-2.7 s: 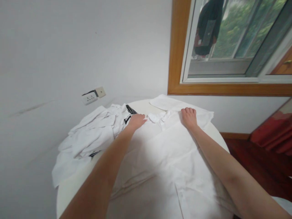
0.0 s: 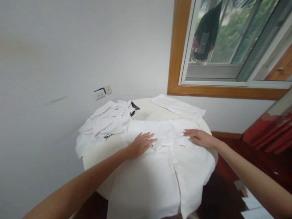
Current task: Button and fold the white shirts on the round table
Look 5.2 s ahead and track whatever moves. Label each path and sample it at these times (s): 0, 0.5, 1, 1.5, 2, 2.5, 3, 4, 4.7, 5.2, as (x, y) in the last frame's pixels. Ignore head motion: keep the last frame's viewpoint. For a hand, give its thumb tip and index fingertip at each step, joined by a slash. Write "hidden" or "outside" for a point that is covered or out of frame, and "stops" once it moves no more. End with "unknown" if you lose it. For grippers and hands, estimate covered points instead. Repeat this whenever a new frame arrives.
white collared shirt: (162, 159) (162, 159) (163, 159) (163, 157) (162, 159) (162, 159) (160, 158) (165, 142) (169, 140) (170, 143)
left hand: (150, 145)/(157, 141) (150, 144)/(156, 140) (152, 132)/(154, 132) (154, 131)/(151, 124) (151, 130)/(147, 123) (141, 123)/(138, 122) (139, 121)/(137, 119) (155, 133)/(156, 127) (154, 164)/(159, 152) (150, 179)/(156, 169)
right hand: (190, 139)/(183, 138) (196, 138)/(188, 135) (196, 118)/(197, 121) (190, 116)/(190, 116) (158, 129)/(158, 123) (186, 124)/(187, 119) (196, 120)/(198, 120) (172, 140)/(170, 132) (183, 177)/(174, 160) (185, 184)/(180, 171)

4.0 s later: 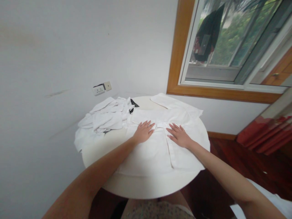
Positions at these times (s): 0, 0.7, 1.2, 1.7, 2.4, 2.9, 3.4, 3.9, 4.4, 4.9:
white collared shirt: (162, 139) (166, 137) (167, 139) (167, 134) (171, 122) (163, 120) (162, 119) stops
left hand: (153, 130)/(154, 124) (152, 158)/(157, 148) (147, 172)/(153, 163) (134, 150)/(140, 146) (137, 111)/(138, 108) (138, 112)/(137, 113) (136, 110)/(138, 105) (156, 121)/(156, 117) (155, 120)/(154, 116) (140, 119)/(142, 116)
right hand: (169, 136)/(167, 130) (178, 170)/(171, 155) (180, 177)/(175, 165) (191, 166)/(181, 158) (215, 123)/(213, 122) (189, 111)/(190, 112) (187, 108)/(189, 108) (161, 120)/(162, 115) (164, 118)/(163, 115) (174, 117)/(176, 116)

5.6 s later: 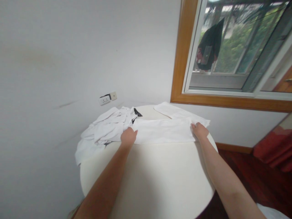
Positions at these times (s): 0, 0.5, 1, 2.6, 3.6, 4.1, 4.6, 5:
white collared shirt: (165, 131) (167, 132) (181, 129) (183, 115) (195, 124) stops
white button-up shirt: (109, 125) (109, 125) (109, 125) (114, 125) (158, 136) (166, 142) (165, 142) (156, 140)
left hand: (136, 130)/(130, 131) (137, 131)/(131, 129) (143, 133)/(142, 126) (129, 117)/(127, 111) (152, 121)/(154, 123) (162, 140)/(157, 134) (153, 136)/(153, 135) (139, 126)/(140, 125)
right hand: (193, 124)/(196, 127) (194, 118)/(195, 117) (208, 123)/(209, 124) (199, 125)/(207, 120) (176, 125)/(169, 130) unknown

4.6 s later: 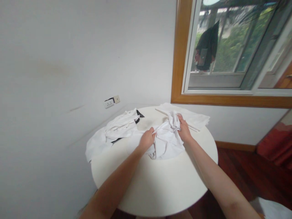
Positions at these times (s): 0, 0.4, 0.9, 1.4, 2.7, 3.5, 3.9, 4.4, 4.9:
white button-up shirt: (166, 140) (158, 137) (157, 141) (160, 143) (166, 152) (167, 151) (166, 150) (170, 146) (160, 154)
left hand: (155, 134)/(155, 133) (142, 125)/(142, 124) (143, 130)/(147, 126) (154, 135)/(156, 127) (160, 134)/(161, 124) (161, 133)/(160, 129) (157, 127)/(156, 123) (155, 129)/(157, 128) (143, 119)/(144, 117)

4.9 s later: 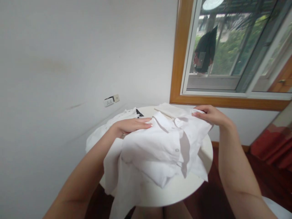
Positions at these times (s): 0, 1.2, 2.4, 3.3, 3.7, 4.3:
white button-up shirt: (160, 149) (162, 163) (166, 179) (160, 165) (161, 169) (162, 168)
left hand: (144, 116)/(145, 115) (158, 151)/(157, 141) (152, 142)/(151, 144) (155, 135)/(155, 130) (156, 139)/(156, 137) (155, 131)/(159, 129)
right hand: (194, 114)/(192, 115) (179, 152)/(171, 143) (183, 136)/(182, 137) (163, 137)/(162, 131) (171, 133)/(169, 133) (167, 129)/(166, 130)

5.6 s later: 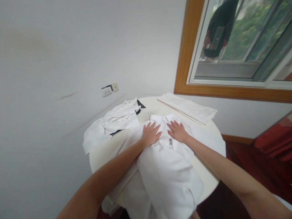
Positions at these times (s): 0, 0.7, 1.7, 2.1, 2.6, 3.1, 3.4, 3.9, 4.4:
white button-up shirt: (165, 164) (162, 160) (161, 154) (161, 156) (163, 162) stops
left hand: (161, 133)/(160, 125) (146, 122)/(145, 120) (143, 120)/(141, 119) (153, 122)/(155, 121) (163, 135)/(162, 128) (164, 135)/(163, 126) (163, 125)/(162, 124) (166, 126)/(164, 124) (165, 127)/(163, 125)
right hand: (168, 131)/(168, 124) (176, 123)/(174, 121) (187, 120)/(186, 120) (182, 121)/(179, 120) (180, 133)/(176, 126) (177, 133)/(174, 125) (172, 124)/(169, 123) (168, 125)/(166, 125) (169, 123)/(166, 123)

